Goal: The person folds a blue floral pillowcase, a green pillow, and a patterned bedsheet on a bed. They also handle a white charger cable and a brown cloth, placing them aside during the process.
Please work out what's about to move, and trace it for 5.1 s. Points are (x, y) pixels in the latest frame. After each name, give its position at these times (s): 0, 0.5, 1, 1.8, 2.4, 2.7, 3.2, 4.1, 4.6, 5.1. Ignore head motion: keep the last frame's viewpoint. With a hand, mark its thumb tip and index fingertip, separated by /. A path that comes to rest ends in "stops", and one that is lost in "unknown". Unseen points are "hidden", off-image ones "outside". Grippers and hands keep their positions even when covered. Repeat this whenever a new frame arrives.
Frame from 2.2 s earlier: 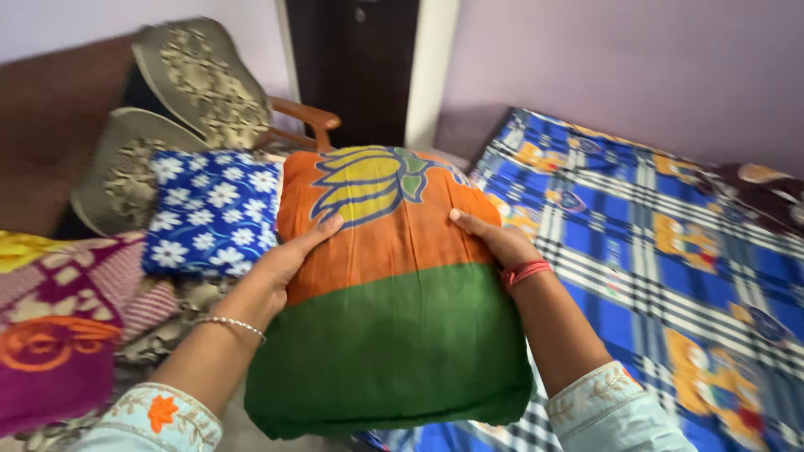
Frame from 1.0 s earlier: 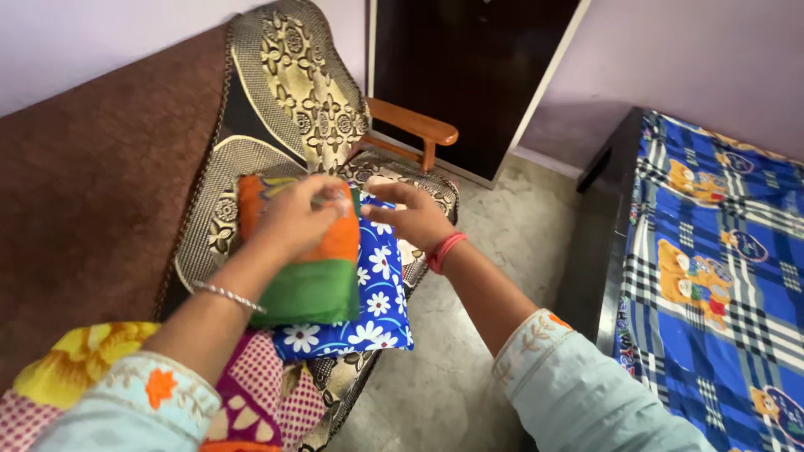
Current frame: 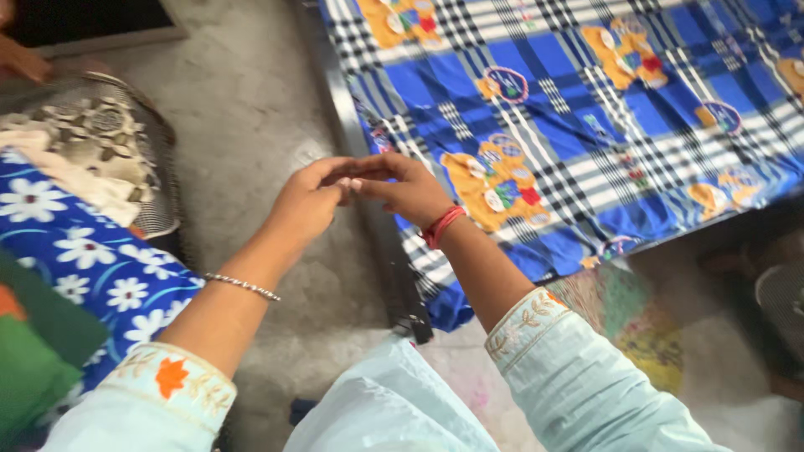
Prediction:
blue plaid teddy bear bedsheet: (565, 126) (565, 126) (580, 172) (799, 123) outside outside (767, 44) outside outside outside
left hand: (345, 185)/(355, 167) (436, 234)/(439, 228) (454, 261)/(453, 252) (578, 169)/(572, 158) (613, 163)/(606, 93) (611, 97)/(604, 82) (604, 205)/(604, 113) outside outside outside
right hand: (356, 186)/(356, 172) (438, 250)/(437, 241) (448, 283)/(448, 273) (569, 183)/(566, 166) (657, 96)/(646, 100) (641, 139)/(662, 103) (660, 161)/(648, 161) outside outside outside

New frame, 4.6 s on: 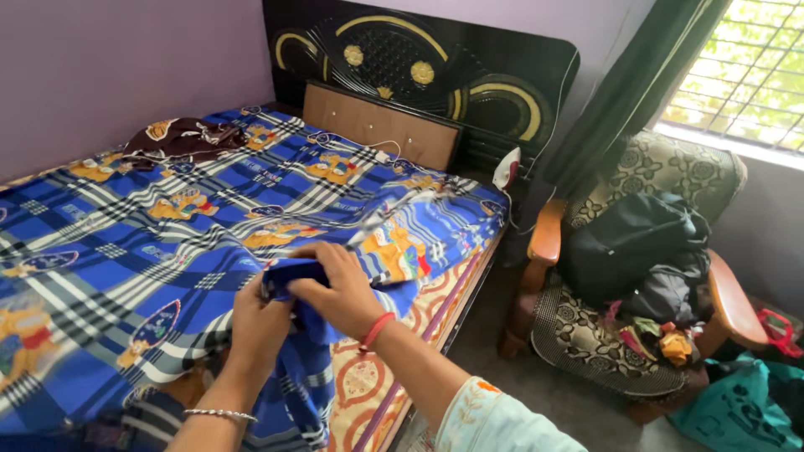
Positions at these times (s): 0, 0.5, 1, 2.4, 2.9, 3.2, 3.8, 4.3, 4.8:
blue plaid teddy bear bedsheet: (226, 251) (240, 233) (294, 211) (207, 256) (214, 269) (216, 270) (206, 276) (211, 286) (210, 282)
left hand: (290, 290)/(296, 285) (257, 270)/(252, 265) (332, 278)/(329, 270) (263, 308)/(279, 277) (307, 341)/(321, 352) (275, 343)/(258, 324) (257, 351)/(277, 356) (267, 363)/(289, 368) (256, 347)/(267, 333)
right hand: (294, 287)/(294, 261) (382, 257)/(378, 254) (335, 265)/(335, 244) (281, 287)/(262, 285) (296, 348)/(289, 342) (307, 349)/(302, 343) (293, 322)/(299, 329) (287, 346)/(280, 355) (274, 349)/(272, 358)

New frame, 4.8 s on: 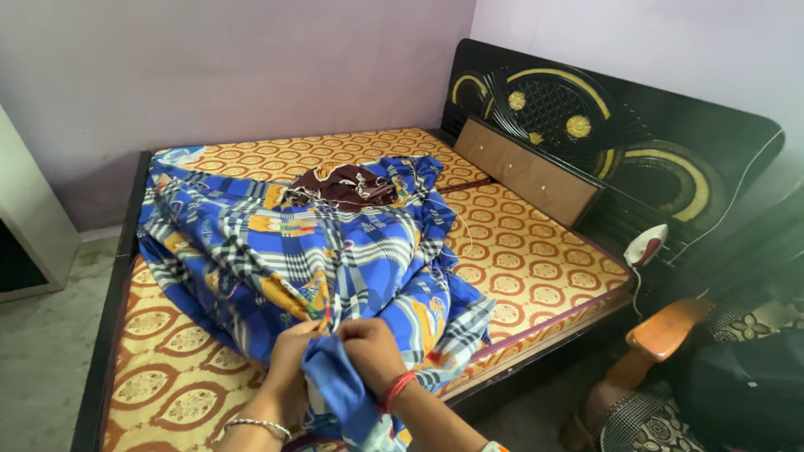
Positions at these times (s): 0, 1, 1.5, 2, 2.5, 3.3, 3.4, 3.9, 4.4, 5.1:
blue plaid teddy bear bedsheet: (314, 270) (307, 293) (311, 286) (291, 290) (281, 284) (289, 307) (272, 362) stops
white charger with cable: (467, 236) (467, 236) (467, 236) (467, 236) (467, 236) (467, 236) (467, 236) (467, 236) (453, 318) (437, 264)
left hand: (326, 337)/(340, 330) (338, 325)/(328, 341) (338, 321)/(347, 332) (326, 301)/(294, 314) (296, 295)/(295, 281) (342, 306)/(330, 293) (365, 309)/(362, 305) (429, 321)/(423, 317) (425, 310)/(418, 302) (434, 291)/(412, 277)
right hand: (336, 346)/(333, 352) (339, 357)/(339, 352) (341, 329)/(349, 309) (344, 323)/(340, 325) (309, 315)/(307, 285) (344, 313)/(340, 308) (364, 313)/(359, 309) (427, 317)/(428, 315) (432, 328)/(426, 325) (432, 253)/(431, 255)

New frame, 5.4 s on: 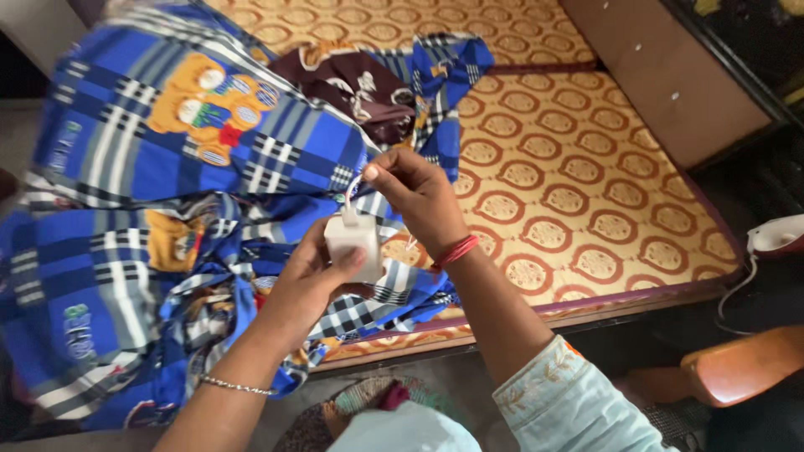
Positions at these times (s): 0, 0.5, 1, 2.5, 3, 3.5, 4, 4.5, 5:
white charger with cable: (354, 245) (245, 238) (261, 167) (227, 183) (293, 288) (266, 279) (327, 270) (480, 149) (542, 159)
left hand: (362, 248)/(359, 216) (272, 245)/(251, 196) (248, 173)/(227, 105) (262, 182)/(223, 118) (287, 229)/(332, 214) (243, 217)/(275, 216) (288, 221)/(311, 225) (463, 156)/(457, 136) (541, 167)/(532, 158)
right hand: (368, 169)/(367, 177) (300, 242)/(308, 226) (324, 201)/(314, 203) (293, 254)/(290, 237) (331, 205)/(319, 196) (311, 204)/(275, 218) (315, 263)/(316, 238) (465, 154)/(467, 145) (538, 167)/(542, 161)

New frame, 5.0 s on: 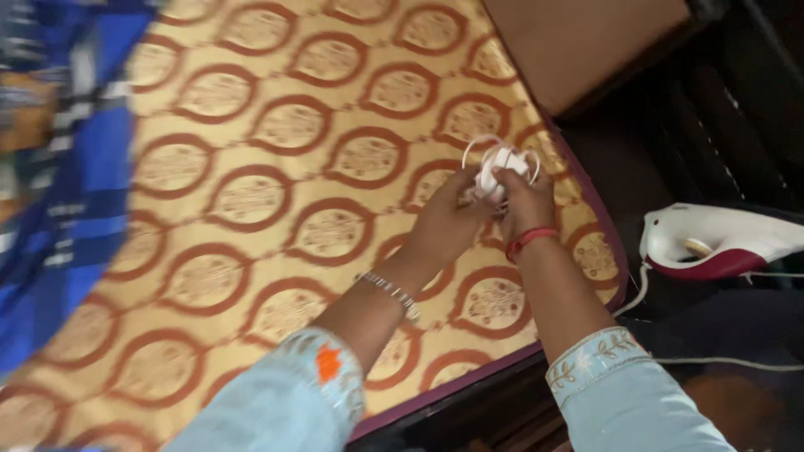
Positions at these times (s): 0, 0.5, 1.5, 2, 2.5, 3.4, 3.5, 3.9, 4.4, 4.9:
blue plaid teddy bear bedsheet: (57, 176) (57, 176) (57, 176) outside hidden hidden hidden hidden hidden hidden
white charger with cable: (501, 172) (493, 139) hidden hidden hidden hidden hidden hidden hidden hidden
left hand: (498, 195)/(484, 162) (473, 164)/(464, 147) (170, 227)/(176, 219) (15, 344)/outside outside unknown
right hand: (499, 171)/(508, 153) (491, 135)/(507, 125) (185, 226)/(176, 203) (137, 282)/(113, 246) outside outside outside unknown

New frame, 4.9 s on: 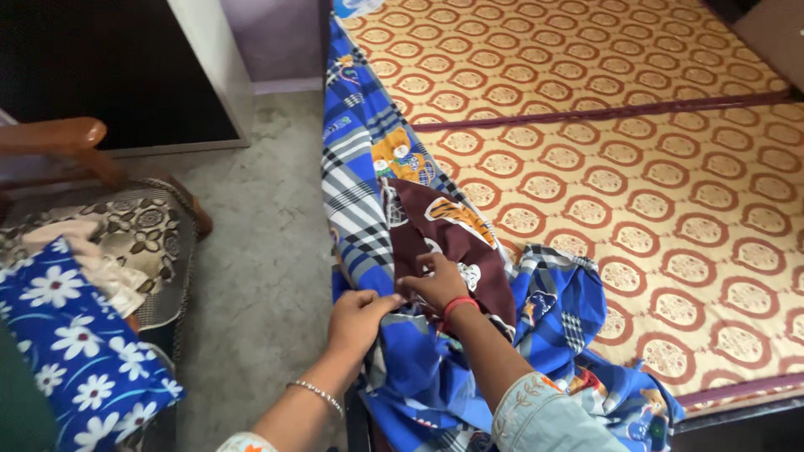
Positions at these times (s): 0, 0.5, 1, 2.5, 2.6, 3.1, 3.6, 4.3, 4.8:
blue plaid teddy bear bedsheet: (433, 333) (442, 327) (236, 300) (236, 300) (236, 300) (236, 300) (409, 239) (385, 395) outside
brown printed cloth: (450, 251) (440, 272) (432, 273) outside outside stops
left hand: (394, 296)/(382, 316) (400, 307)/(404, 319) (472, 323)/(401, 268) outside outside (245, 263)/(259, 229) (323, 257)/(328, 251) (352, 269)/(349, 276) outside
right hand: (404, 281)/(423, 262) (442, 307)/(493, 277) (492, 274)/(496, 277) outside outside (280, 233)/(291, 227) (361, 261)/(370, 258) (332, 308)/(342, 304) outside/(368, 427)

